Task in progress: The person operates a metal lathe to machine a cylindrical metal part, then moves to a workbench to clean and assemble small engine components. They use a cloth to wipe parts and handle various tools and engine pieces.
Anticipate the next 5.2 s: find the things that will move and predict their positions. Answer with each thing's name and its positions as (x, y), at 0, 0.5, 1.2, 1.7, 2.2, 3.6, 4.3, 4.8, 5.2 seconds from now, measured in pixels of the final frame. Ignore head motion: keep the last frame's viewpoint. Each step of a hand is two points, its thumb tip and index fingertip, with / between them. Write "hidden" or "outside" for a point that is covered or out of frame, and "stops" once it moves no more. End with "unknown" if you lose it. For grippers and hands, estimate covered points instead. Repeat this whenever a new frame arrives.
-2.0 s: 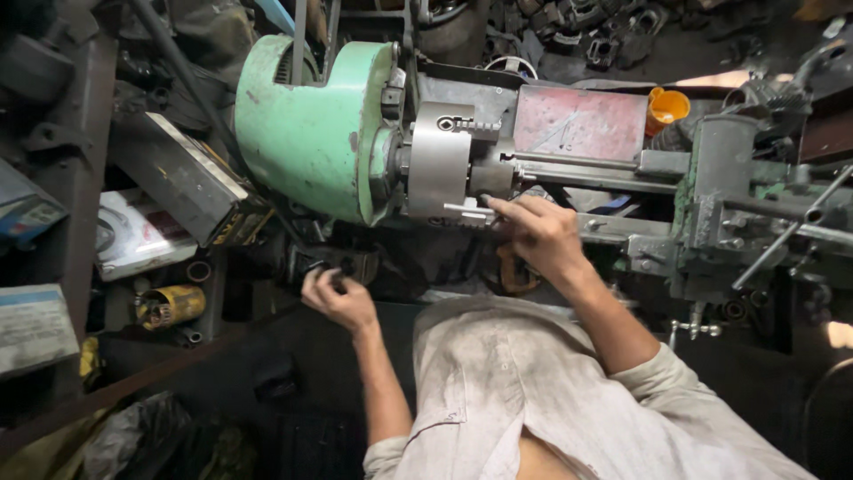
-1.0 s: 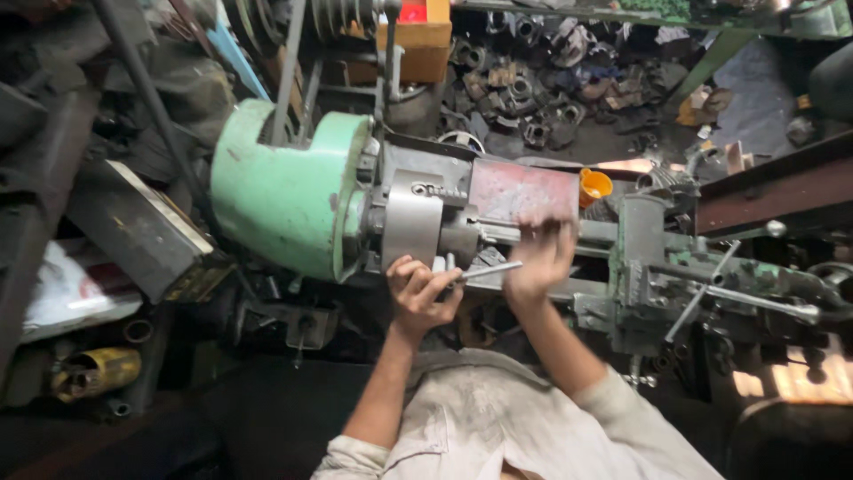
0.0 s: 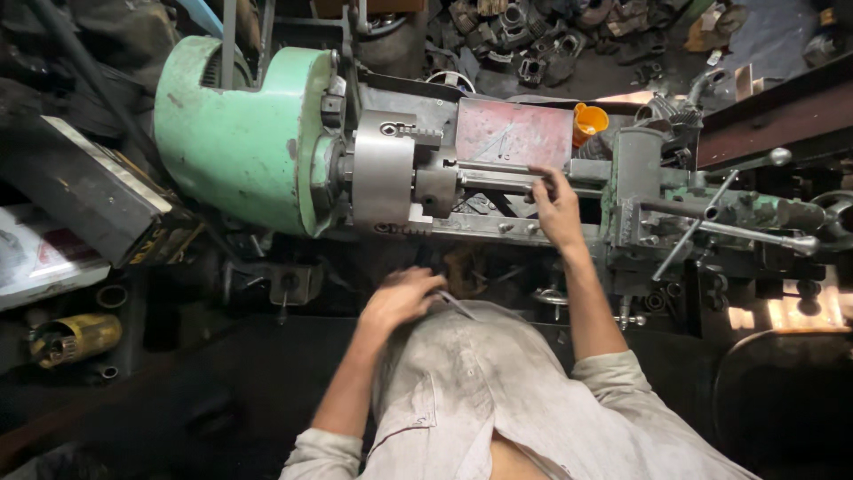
small cylindrical metal valve guide: hidden (567, 201) (501, 261) (491, 265) (476, 270) (465, 278) (437, 320) (336, 431) outside
thin-stemmed engine valve: hidden hidden (478, 264) (466, 269) (455, 271) hidden hidden (326, 438) outside
left hand: (434, 300)/(439, 286) (489, 295)/(497, 268) (489, 267)/(488, 260) (475, 269)/(472, 268) (466, 276)/(463, 272) (449, 261)/(472, 255) (448, 333)/(445, 317) (353, 413)/(342, 427) outside
right hand: (535, 183)/(531, 171) (574, 200)/(568, 192) (501, 268)/(499, 255) (490, 268)/(489, 258) (479, 278)/(479, 264) (469, 286)/(471, 255) (485, 238)/(476, 229) (376, 403)/(338, 384) outside

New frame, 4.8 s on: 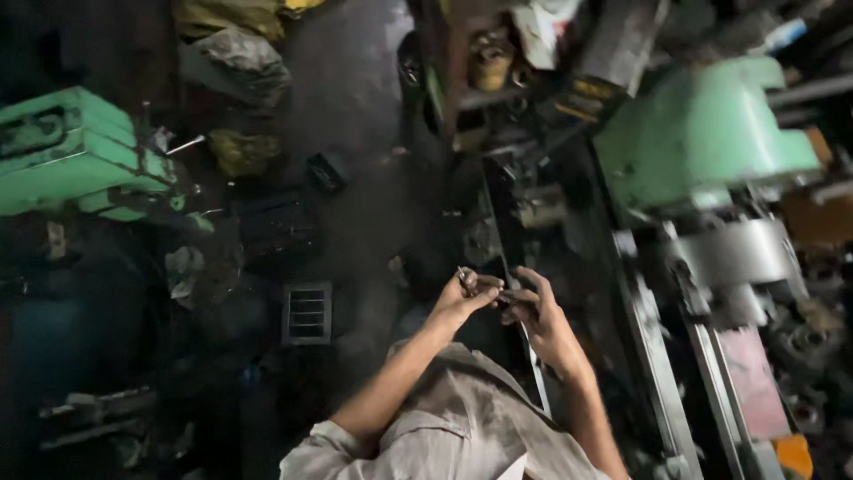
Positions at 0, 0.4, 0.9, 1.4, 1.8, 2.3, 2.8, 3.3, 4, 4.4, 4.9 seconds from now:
small cylindrical metal valve guide: (469, 281) (347, 196) (254, 110) outside outside outside outside outside outside outside outside
thin-stemmed engine valve: (461, 275) (330, 202) (268, 69) outside outside outside outside hidden hidden hidden hidden
left hand: (493, 292)/(472, 286) (352, 202)/(346, 204) (243, 100)/(241, 107) outside outside outside outside outside outside outside outside
right hand: (515, 310)/(522, 272) (354, 202)/(352, 184) (269, 117)/(264, 116) outside outside outside outside outside outside outside outside

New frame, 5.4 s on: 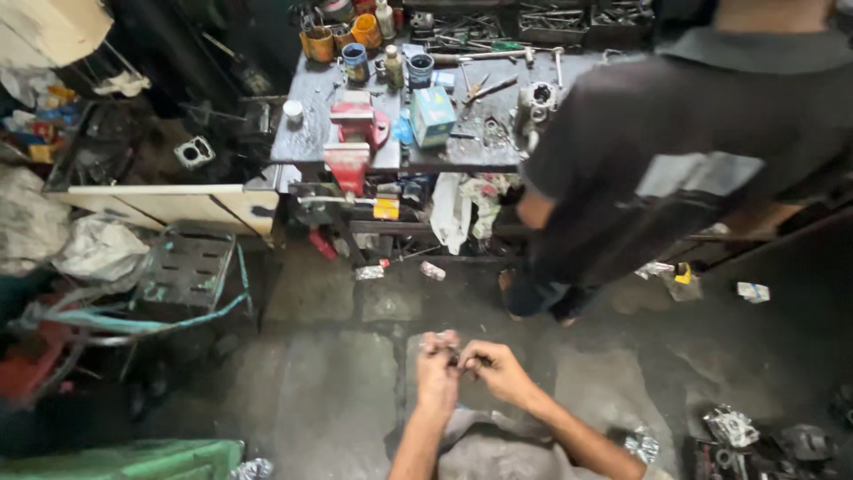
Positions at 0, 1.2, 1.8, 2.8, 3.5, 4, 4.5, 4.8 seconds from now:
small cylindrical metal valve guide: (450, 351) (433, 239) hidden (464, 82) (465, 94) (465, 82) (505, 54) (498, 68)
grey cloth rag: hidden (578, 124) (578, 124) (578, 124) (570, 94) (568, 83) (529, 117) (518, 94)
left hand: (453, 349)/(436, 348) (434, 239)/(439, 241) (425, 246)/(423, 261) (463, 85)/(465, 83) (463, 97)/(466, 97) (468, 82)/(471, 81) (499, 58)/(493, 54) (497, 73)/(489, 60)
right hand: (465, 362)/(464, 366) (522, 148)/(522, 144) (501, 52)/(504, 46) (568, 132)/(575, 125) (597, 63)/(604, 62) (590, 63)/(580, 53) (518, 106)/(513, 105) (510, 83)/(511, 79)

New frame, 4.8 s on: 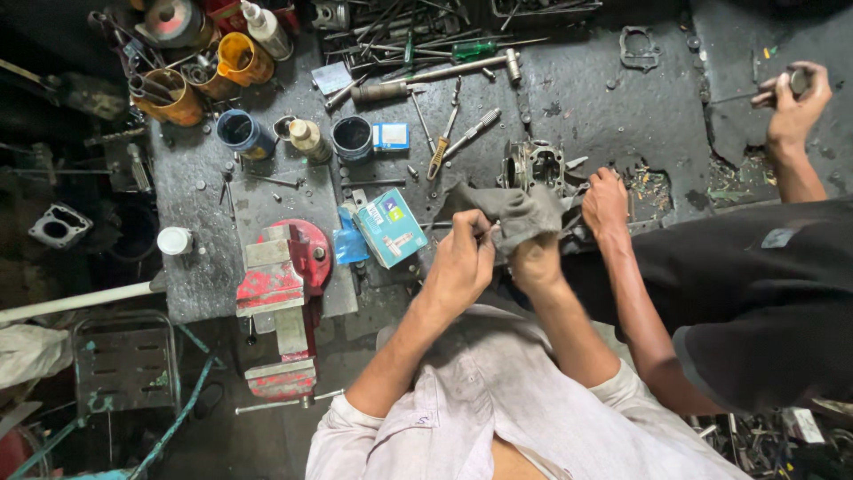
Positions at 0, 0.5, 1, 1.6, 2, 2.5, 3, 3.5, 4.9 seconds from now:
small cylindrical metal valve guide: (492, 229) (497, 252) (484, 266) (468, 258) (459, 254) (447, 248) hidden hidden hidden
grey cloth rag: (517, 213) (505, 251) (510, 248) (482, 241) (491, 288) (492, 223) (522, 227) (487, 245) (454, 270)
left hand: (491, 237)/(476, 217) (476, 274)/(485, 265) (476, 272)/(470, 256) (453, 285)/(462, 274) (451, 286)/(460, 277) (458, 256)/(439, 243) (440, 283)/(436, 271) (456, 286)/(451, 276) (428, 301)/(421, 294)
right hand: (508, 218)/(509, 209) (516, 236)/(507, 242) (505, 275)/(505, 253) (487, 271)/(487, 265) (494, 254)/(489, 260) (487, 257)/(489, 233) (527, 254)/(524, 227) (486, 289)/(483, 272) (451, 302)/(440, 278)

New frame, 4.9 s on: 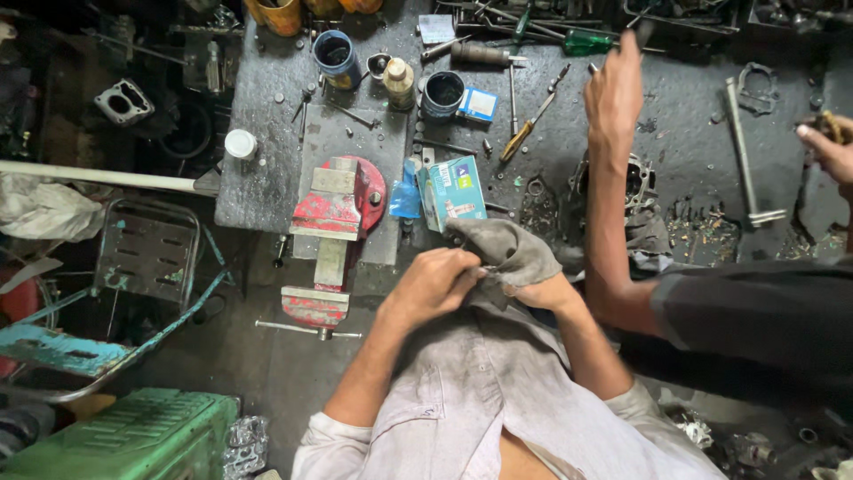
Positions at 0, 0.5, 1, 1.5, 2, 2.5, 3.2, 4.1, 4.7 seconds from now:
small cylindrical metal valve guide: hidden (455, 259) (472, 273) (479, 230) (496, 217) (509, 209) (480, 217) (475, 242) (475, 231)
thin-stemmed engine valve: hidden hidden hidden hidden (499, 234) (521, 231) (499, 231) (493, 255) (490, 247)
grey cloth rag: (508, 252) (591, 128) (404, 5) stops
left hand: (479, 273)/(475, 264) (450, 271)/(438, 266) (462, 284)/(453, 280) (474, 243)/(474, 227) (495, 225)/(507, 211) (433, 313)/(441, 295) (406, 346)/(416, 345) (396, 362)/(397, 360) (450, 280)/(453, 249)
right hand: (498, 281)/(493, 255) (530, 160)/(536, 137) (448, 80)/(451, 51) (487, 247)/(488, 227) (499, 247)/(509, 240) (516, 234)/(529, 236) (502, 238)/(508, 237) (496, 257)/(497, 262) (498, 261)/(493, 264)

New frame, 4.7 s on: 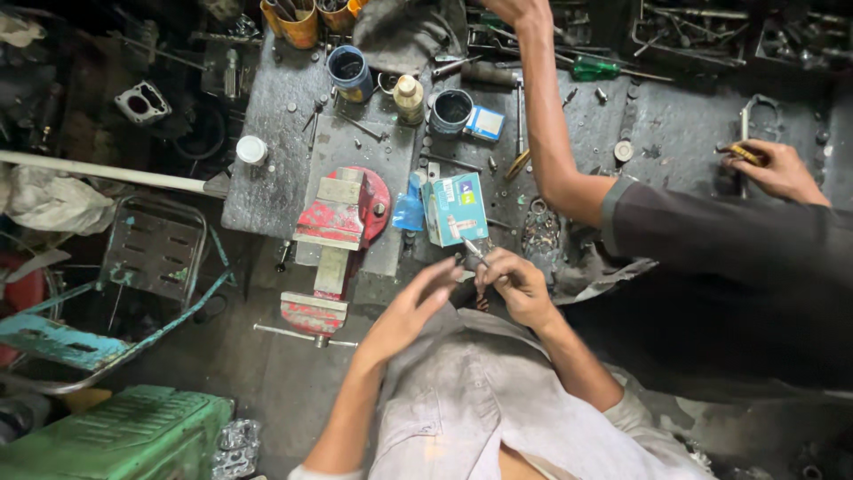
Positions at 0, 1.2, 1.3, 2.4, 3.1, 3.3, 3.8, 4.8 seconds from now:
small cylindrical metal valve guide: (472, 248) (469, 255) (473, 251) (539, 332) (477, 240) (467, 224) (468, 248) (450, 254)
thin-stemmed engine valve: (485, 264) (486, 271) (489, 266) hidden hidden (510, 221) (498, 255) (474, 269)
left hand: (444, 295)/(449, 264) (466, 259)/(475, 253) (468, 252)/(476, 244) (542, 348)/(585, 312) (480, 297)/(495, 279) (467, 228)/(478, 219) (474, 257)/(477, 246) (455, 261)/(448, 245)
right hand: (493, 279)/(487, 281) (486, 286)/(485, 286) (486, 280)/(486, 279) (545, 305)/(587, 304) (505, 243)/(503, 233) (530, 240)/(520, 243) (535, 261)/(522, 273) (493, 286)/(490, 291)

